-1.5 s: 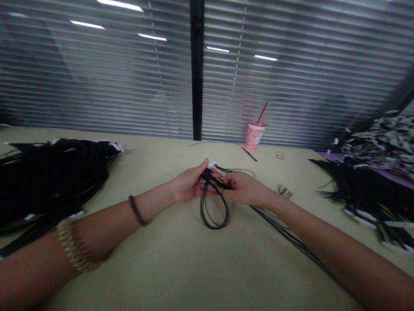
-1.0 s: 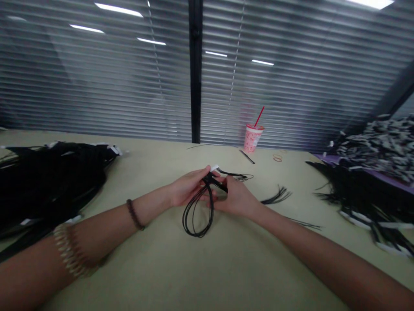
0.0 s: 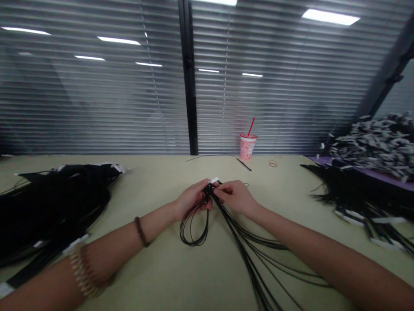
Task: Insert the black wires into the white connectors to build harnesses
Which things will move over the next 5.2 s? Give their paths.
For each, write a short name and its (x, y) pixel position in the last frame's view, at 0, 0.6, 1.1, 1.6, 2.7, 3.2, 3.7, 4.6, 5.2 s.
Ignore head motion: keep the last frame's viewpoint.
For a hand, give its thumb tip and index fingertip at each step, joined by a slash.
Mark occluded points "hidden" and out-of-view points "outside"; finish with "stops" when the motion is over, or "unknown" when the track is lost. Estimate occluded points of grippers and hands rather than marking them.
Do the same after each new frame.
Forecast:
black wire harness with white connector: (210, 190) (206, 188) (205, 191) (206, 198) (210, 200) (205, 197) stops
left hand: (210, 182)/(220, 186) (207, 179)/(215, 184) (209, 182)/(215, 187) (211, 188)/(217, 194) (218, 190)/(218, 202) (211, 187)/(215, 197) (212, 187)/(217, 199) (212, 190)/(218, 196) (212, 191)/(214, 199)
right hand: (215, 192)/(215, 199) (229, 181)/(226, 184) (268, 132)/(265, 132) (212, 190)/(211, 197) (215, 196)/(218, 204) (215, 196)/(219, 205) (217, 197)/(220, 204) (218, 195)/(222, 200) (217, 199)/(220, 202)

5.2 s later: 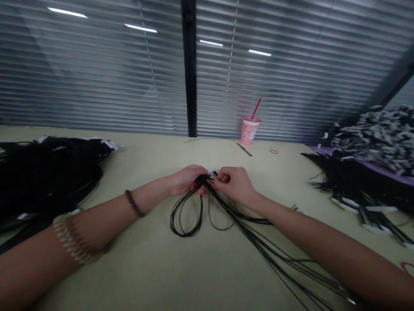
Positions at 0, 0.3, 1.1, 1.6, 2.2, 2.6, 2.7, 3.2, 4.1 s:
left hand: (210, 173)/(212, 181) (210, 174)/(211, 180) (213, 177)/(212, 184) (213, 175)/(212, 180) (209, 170)/(211, 174) (210, 168)/(211, 175) (210, 168)/(211, 175) (210, 171)/(211, 176) (207, 164)/(210, 166)
right hand: (215, 181)/(218, 184) (214, 182)/(219, 185) (216, 182)/(219, 186) (216, 179)/(218, 183) (229, 178)/(234, 179) (229, 177)/(233, 169) (229, 178)/(229, 170) (227, 183)/(228, 174) (230, 168)/(236, 171)

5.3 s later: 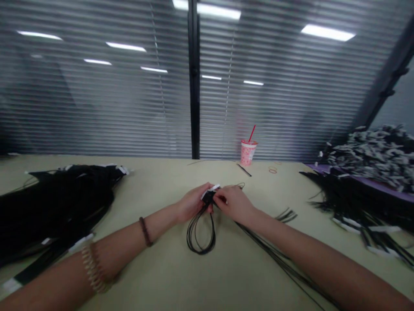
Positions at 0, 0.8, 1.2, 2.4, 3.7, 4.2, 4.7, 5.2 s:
right hand: (216, 197)/(215, 202) (222, 193)/(213, 190) (255, 156)/(252, 155) (220, 196)/(222, 200) stops

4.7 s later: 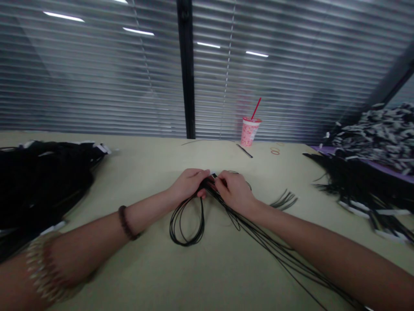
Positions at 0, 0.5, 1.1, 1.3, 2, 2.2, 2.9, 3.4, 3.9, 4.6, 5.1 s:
black wire harness with white connector: (208, 182) (208, 184) (208, 185) (208, 186) (207, 183) (199, 174) (200, 172) (200, 173) (200, 173) (203, 176) (200, 174)
left hand: (212, 171)/(216, 183) (213, 171)/(215, 183) (213, 172)/(215, 184) (214, 173)/(215, 186) (212, 170)/(215, 179) (205, 160)/(208, 168) (208, 157)/(212, 166) (204, 162)/(211, 167) (199, 167)/(208, 164) (205, 170)/(214, 168) (204, 167)/(208, 170)
right hand: (218, 180)/(219, 186) (218, 179)/(218, 186) (217, 181)/(218, 185) (217, 181)/(218, 185) (228, 178)/(226, 183) (232, 170)/(237, 176) (234, 171)/(229, 168) (247, 161)/(245, 154) (232, 162)/(229, 165) (213, 178)/(213, 181) (243, 158)/(237, 161)

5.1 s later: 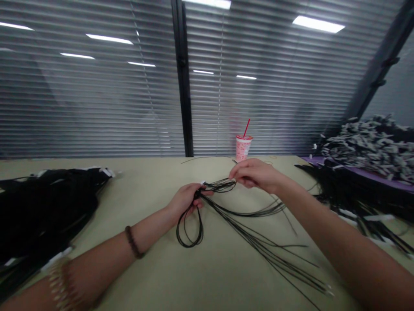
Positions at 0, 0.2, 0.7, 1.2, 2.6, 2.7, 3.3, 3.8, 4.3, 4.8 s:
black wire harness with white connector: (199, 193) (198, 191) (198, 193) (200, 195) (200, 195) (200, 195) (205, 201) (203, 198) (198, 189) (199, 189)
left hand: (203, 185)/(206, 188) (203, 185)/(206, 189) (203, 186)/(207, 190) (205, 186)/(208, 195) (205, 187)/(208, 195) (205, 187)/(208, 195) (210, 192)/(211, 203) (209, 190)/(212, 199) (200, 181)/(206, 184) (199, 181)/(209, 185)
right hand: (236, 176)/(231, 179) (260, 148)/(255, 144) (251, 146)/(248, 146) (210, 199)/(215, 206) (215, 203)/(218, 208) (215, 203)/(218, 208) (213, 200)/(214, 204) (212, 195)/(215, 202) (233, 199)/(233, 199) (222, 187)/(223, 188)

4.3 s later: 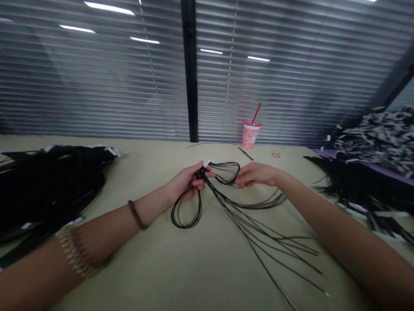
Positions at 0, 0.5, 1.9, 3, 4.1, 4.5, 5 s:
black wire harness with white connector: (202, 173) (203, 172) (207, 178) (203, 178) (204, 180) (206, 180) (210, 179)
left hand: (204, 164)/(210, 168) (203, 164)/(213, 168) (209, 168)/(215, 177) (208, 168)/(211, 177) (206, 167)/(211, 181) (208, 167)/(211, 181) (211, 169)/(213, 183)
right hand: (237, 184)/(237, 185) (227, 171)/(228, 173) (220, 179)/(215, 178) (212, 180)/(218, 186) (212, 180)/(217, 188) (215, 183)/(215, 185) (218, 183)/(217, 185)

